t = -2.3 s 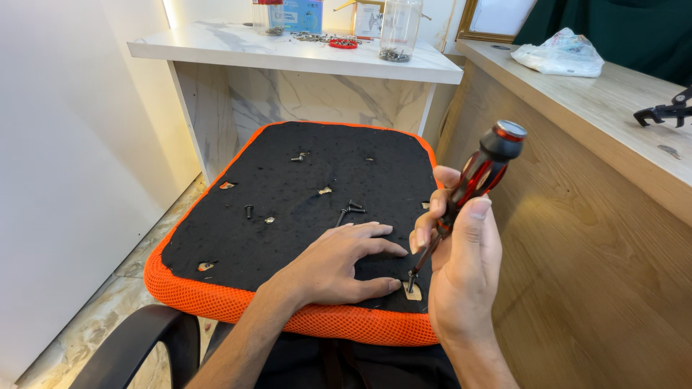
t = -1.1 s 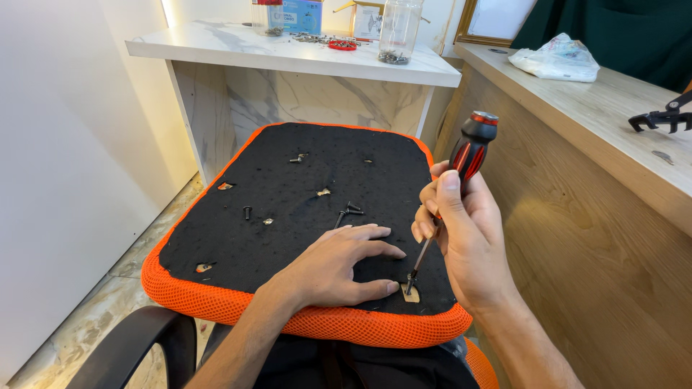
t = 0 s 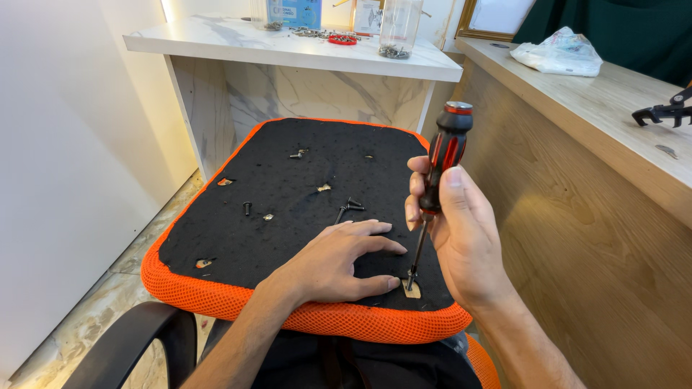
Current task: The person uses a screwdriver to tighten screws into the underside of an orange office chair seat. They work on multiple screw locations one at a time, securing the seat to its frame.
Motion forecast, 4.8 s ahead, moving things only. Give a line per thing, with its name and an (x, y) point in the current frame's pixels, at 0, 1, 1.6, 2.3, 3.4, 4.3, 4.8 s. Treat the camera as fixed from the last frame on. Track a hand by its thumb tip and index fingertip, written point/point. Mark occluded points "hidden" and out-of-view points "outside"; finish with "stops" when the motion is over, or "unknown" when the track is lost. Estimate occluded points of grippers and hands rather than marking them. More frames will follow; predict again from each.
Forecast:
red and black screwdriver: (438, 179) (443, 182) (452, 182) (461, 190) (455, 187) stops
right hand: (456, 170)/(415, 167) (441, 175)/(422, 169) (486, 167)/(432, 144) (462, 166)/(451, 163) (526, 162)/(437, 143) (511, 151)/(442, 140) (503, 157)/(437, 154)

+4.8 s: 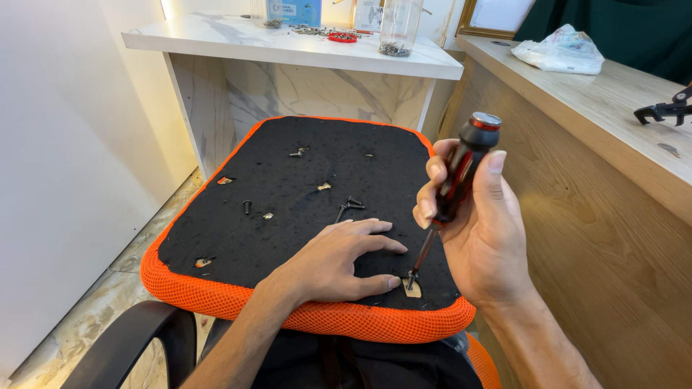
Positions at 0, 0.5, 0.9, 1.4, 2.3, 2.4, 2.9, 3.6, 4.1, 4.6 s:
red and black screwdriver: (455, 188) (449, 189) (460, 188) (455, 187) (454, 188) (459, 192) (463, 193) (446, 190) (429, 206) (442, 198)
right hand: (507, 155)/(440, 152) (481, 167)/(442, 158) (511, 151)/(452, 148) (506, 154)/(445, 151) (494, 159)/(454, 149) (485, 155)/(458, 150) (509, 144)/(452, 138) (474, 166)/(433, 157) (418, 196)/(410, 170) (424, 178)/(415, 163)

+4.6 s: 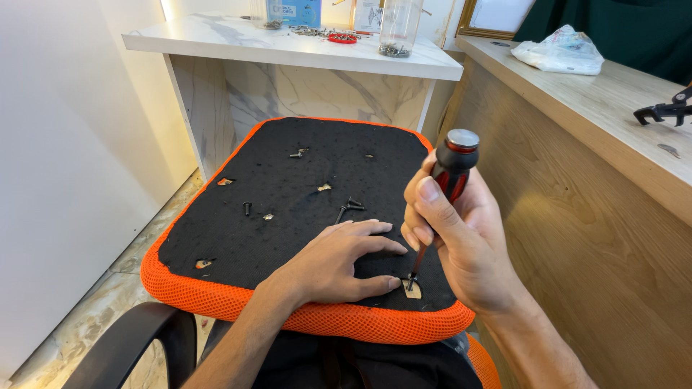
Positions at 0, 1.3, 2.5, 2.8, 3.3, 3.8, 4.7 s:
red and black screwdriver: (441, 199) (452, 192) (454, 197) (440, 193) (437, 195) (453, 198) (459, 195)
left hand: (392, 289)/(400, 253) (391, 288)/(398, 252) (392, 290)/(399, 253) (392, 291)/(399, 254) (391, 289)/(398, 252) (392, 288)/(399, 252) (406, 306)/(403, 231)
right hand: (424, 178)/(415, 163) (453, 160)/(430, 149) (459, 169)/(445, 163) (478, 159)/(426, 165) (460, 173)/(427, 166) (441, 180)/(443, 169) (483, 152)/(447, 146)

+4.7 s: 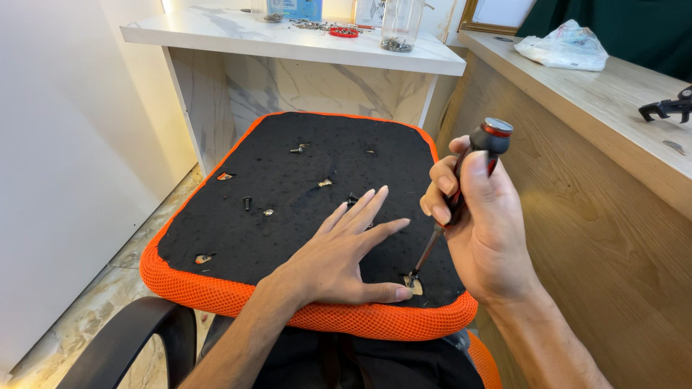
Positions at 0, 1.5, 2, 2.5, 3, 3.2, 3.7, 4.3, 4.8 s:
left hand: (406, 303)/(403, 227) (402, 305)/(403, 247) stops
right hand: (485, 148)/(449, 141) (507, 157)/(428, 145) (528, 157)/(443, 143) (515, 155)/(438, 140) (530, 153)/(441, 148) (495, 163)/(441, 159) (467, 164)/(440, 163) (494, 155)/(450, 145) (465, 159)/(437, 173)

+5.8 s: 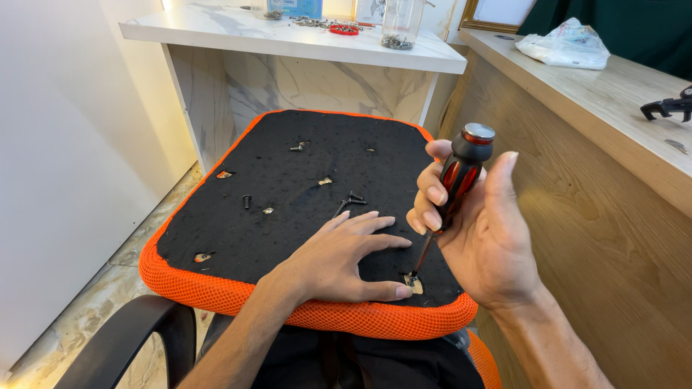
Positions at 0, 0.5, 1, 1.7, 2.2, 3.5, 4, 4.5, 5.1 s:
right hand: (517, 155)/(432, 154) (495, 155)/(426, 150) (494, 156)/(428, 150) (471, 172)/(450, 158) (473, 179)/(448, 156) (503, 152)/(438, 151) (480, 160)/(429, 158) (484, 169)/(442, 158) (490, 152)/(454, 152)

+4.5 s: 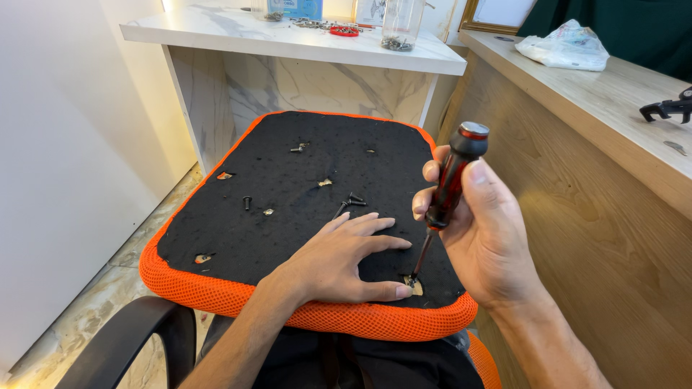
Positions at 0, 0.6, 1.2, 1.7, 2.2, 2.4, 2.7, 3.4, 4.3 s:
right hand: (483, 170)/(441, 160) (489, 154)/(453, 154) (505, 153)/(435, 140) (503, 157)/(447, 146) (495, 162)/(445, 158) (489, 156)/(458, 151) (472, 175)/(449, 156) (506, 154)/(440, 147) (497, 165)/(443, 149)

